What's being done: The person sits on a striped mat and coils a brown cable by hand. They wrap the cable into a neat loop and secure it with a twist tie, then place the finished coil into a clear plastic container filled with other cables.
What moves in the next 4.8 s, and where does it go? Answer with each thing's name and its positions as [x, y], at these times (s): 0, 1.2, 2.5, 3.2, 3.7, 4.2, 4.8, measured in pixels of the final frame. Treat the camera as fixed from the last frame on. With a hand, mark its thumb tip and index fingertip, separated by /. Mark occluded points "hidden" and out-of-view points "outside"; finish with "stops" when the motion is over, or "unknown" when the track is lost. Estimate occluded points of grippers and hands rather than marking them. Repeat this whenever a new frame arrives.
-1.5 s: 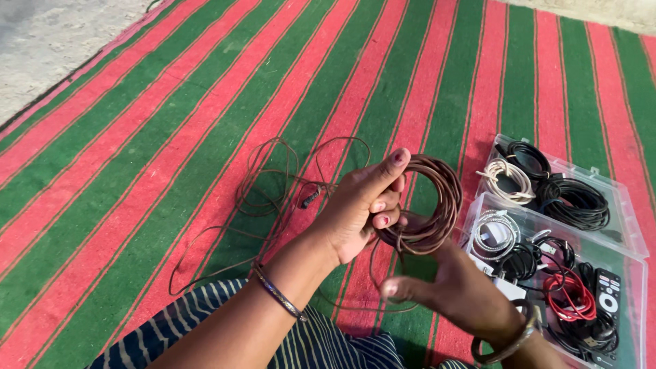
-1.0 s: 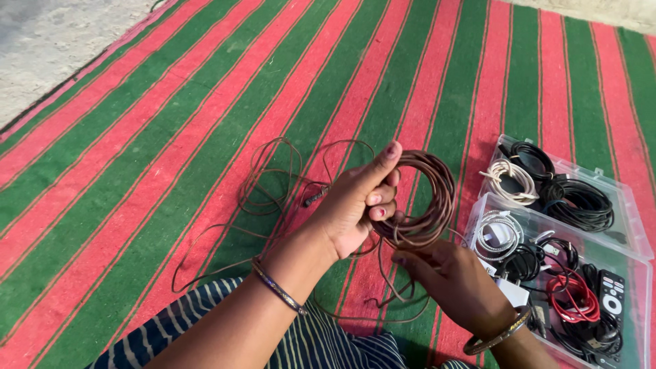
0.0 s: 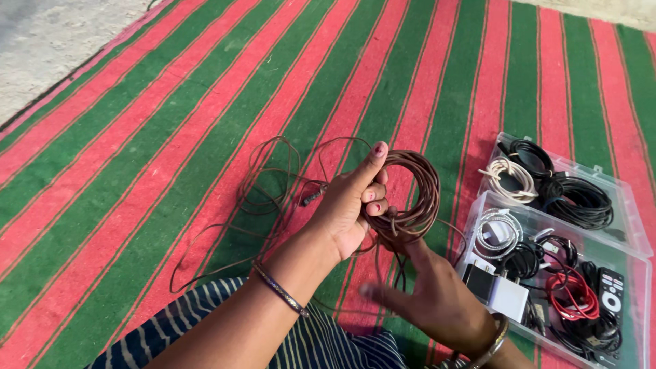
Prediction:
brown cable: [403, 196] [358, 211] [412, 237] [425, 267] [457, 230] [496, 221] [509, 231]
left hand: [378, 149]/[377, 179] [391, 187]/[360, 201] [429, 204]/[414, 212] [445, 216]/[436, 214] [415, 184]/[407, 229] [430, 227]/[428, 241] [433, 280]/[439, 281]
right hand: [371, 288]/[384, 223] [446, 222]/[450, 215] [438, 227]/[415, 214] [484, 212]/[434, 252] [515, 188]/[493, 213] [555, 193]/[552, 220] [573, 203]/[554, 223]

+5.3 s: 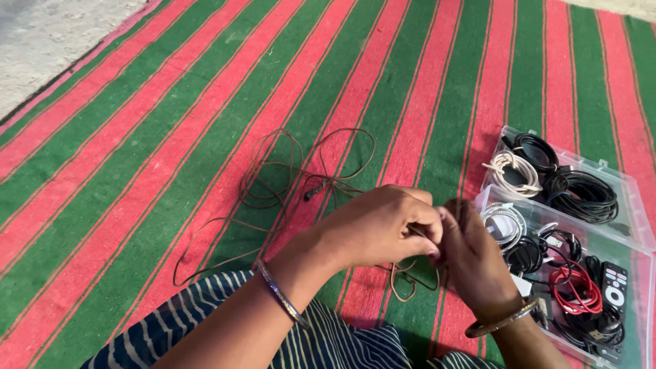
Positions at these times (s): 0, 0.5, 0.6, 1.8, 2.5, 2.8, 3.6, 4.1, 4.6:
brown cable: [454, 220] [430, 243] [429, 242] [479, 217] [494, 229] stops
left hand: [432, 257]/[426, 243] [424, 241]/[417, 221] [421, 234]/[419, 219] [371, 205]/[360, 209] [356, 224]/[349, 204] [380, 231]/[417, 210] [350, 226]/[333, 220] [369, 214]/[357, 222] [371, 233]/[364, 234]
right hand: [441, 214]/[437, 229] [417, 252]/[414, 259] [417, 245]/[412, 257] [523, 192]/[495, 215] [534, 192]/[509, 214] [527, 191]/[501, 213] [534, 192]/[505, 216] [528, 193]/[503, 216] [545, 187]/[512, 215]

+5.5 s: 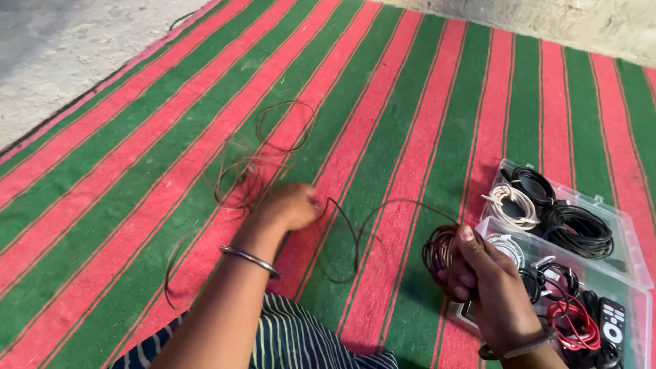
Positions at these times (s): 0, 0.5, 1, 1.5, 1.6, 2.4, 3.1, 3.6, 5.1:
brown cable: [445, 256] [420, 267] [414, 275] [431, 256] [437, 261] [428, 273] [398, 278] [452, 249] [460, 250]
left hand: [316, 209]/[312, 197] [428, 238]/[442, 231] [433, 218]/[430, 248] [433, 187]/[442, 224] [443, 186]/[449, 221] [429, 197]/[445, 241] [413, 200]/[411, 248] [406, 213]/[409, 232] [432, 274]/[421, 272]
right hand: [468, 231]/[458, 256] [430, 247]/[428, 269] [427, 239]/[422, 268] [450, 218]/[432, 248] [452, 213]/[440, 255] [474, 254]/[444, 267] [428, 246]/[407, 258] [504, 219]/[487, 234] [490, 220]/[478, 233]

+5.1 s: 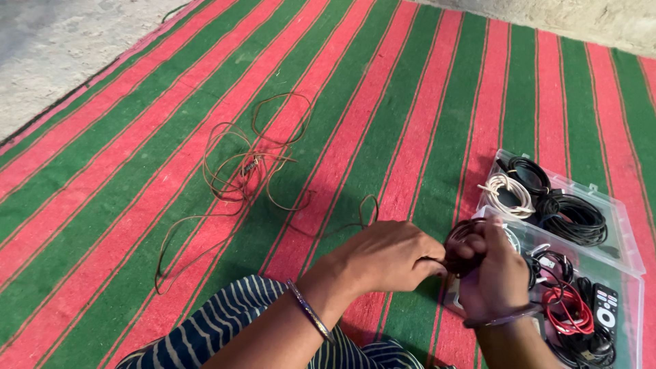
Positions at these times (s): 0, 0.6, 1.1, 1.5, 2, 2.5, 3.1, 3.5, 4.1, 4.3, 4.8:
brown cable: [466, 246] [469, 227] [447, 232] [425, 259] [424, 257] [423, 256] [416, 258] [418, 263] [418, 270] [424, 261] [417, 246]
left hand: [438, 270]/[427, 269] [416, 283]/[419, 276] [414, 260]/[416, 259] [408, 257]/[403, 249] [390, 223]/[400, 217] [382, 247]/[375, 238] [387, 267]/[417, 246] [408, 266]/[435, 250] [407, 265]/[431, 242] [413, 257]/[426, 237] [404, 225]/[409, 215]
right hand: [495, 216]/[484, 229] [457, 218]/[451, 238] [434, 228]/[438, 244] [429, 243]/[404, 254] [411, 266]/[414, 277] [412, 267]/[416, 276] [411, 269]/[411, 284] [408, 267]/[406, 286] [438, 239]/[426, 268] [449, 235]/[432, 256] [454, 233]/[425, 227]

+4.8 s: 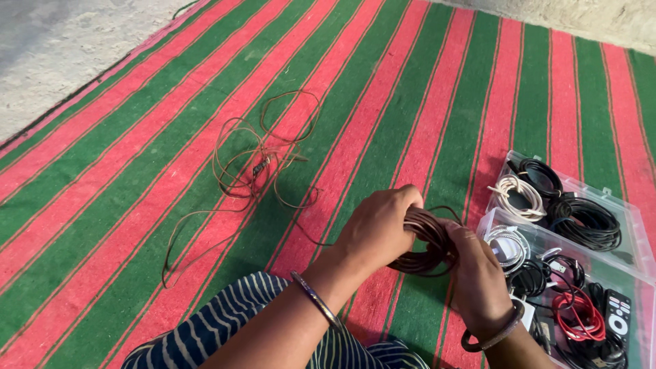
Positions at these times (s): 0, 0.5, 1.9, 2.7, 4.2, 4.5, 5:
brown cable: [422, 242] [406, 227] [424, 260] [438, 259] [450, 249] [492, 231] [503, 241]
left hand: [409, 220]/[414, 210] [402, 209]/[404, 200] [433, 245]/[443, 220] [437, 224]/[449, 218] [441, 196]/[454, 215] [435, 201]/[433, 224] [437, 240]/[435, 246]
right hand: [459, 229]/[430, 223] [446, 245]/[432, 247] [449, 258]/[434, 259] [472, 232]/[460, 251] [495, 214]/[478, 227] [568, 196]/[541, 210] [564, 213]/[524, 209]

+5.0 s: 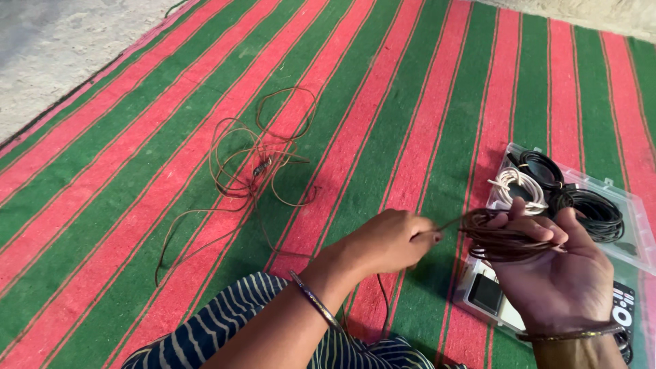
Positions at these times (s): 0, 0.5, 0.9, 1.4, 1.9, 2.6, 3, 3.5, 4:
brown cable: [504, 236] [469, 253] [477, 234] [520, 234] [497, 247] [494, 219] [452, 227] [449, 223] [460, 217]
left hand: [438, 236]/[436, 242] [405, 197]/[410, 197] [418, 210]/[416, 217] [443, 247]/[442, 251] [437, 269]/[430, 270] [433, 252]/[429, 249] [436, 214]/[428, 215] [433, 209]/[431, 206] [432, 207]/[427, 201]
right hand: [567, 207]/[526, 203] [502, 213]/[485, 218] [547, 201]/[521, 217] [593, 208]/[561, 209] [554, 203]/[537, 216] [449, 215]/[466, 215] [455, 216]/[433, 234] [441, 219]/[423, 246] [470, 210]/[453, 235]

